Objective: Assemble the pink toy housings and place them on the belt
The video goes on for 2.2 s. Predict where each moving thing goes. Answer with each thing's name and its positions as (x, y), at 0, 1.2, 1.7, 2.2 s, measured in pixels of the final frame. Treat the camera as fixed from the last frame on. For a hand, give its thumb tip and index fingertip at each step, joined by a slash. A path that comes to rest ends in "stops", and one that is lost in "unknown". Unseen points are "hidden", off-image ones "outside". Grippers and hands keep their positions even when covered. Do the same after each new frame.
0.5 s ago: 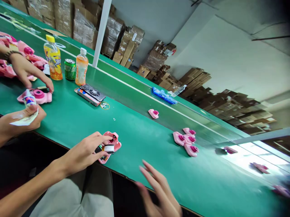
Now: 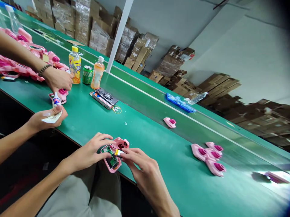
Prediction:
pink toy housing with circuit board: (111, 159) (114, 154) (117, 158) (111, 141)
pink toy front cover with lens: (121, 145) (121, 145) (131, 153) (145, 150)
small silver battery: (119, 153) (116, 156) (118, 159) (111, 139)
left hand: (111, 152)/(119, 143) (107, 160)/(120, 154) (109, 160)/(121, 152) (77, 103)/(77, 106)
right hand: (124, 156)/(115, 153) (125, 170)/(117, 161) (111, 141)/(122, 142) (130, 144)/(122, 132)

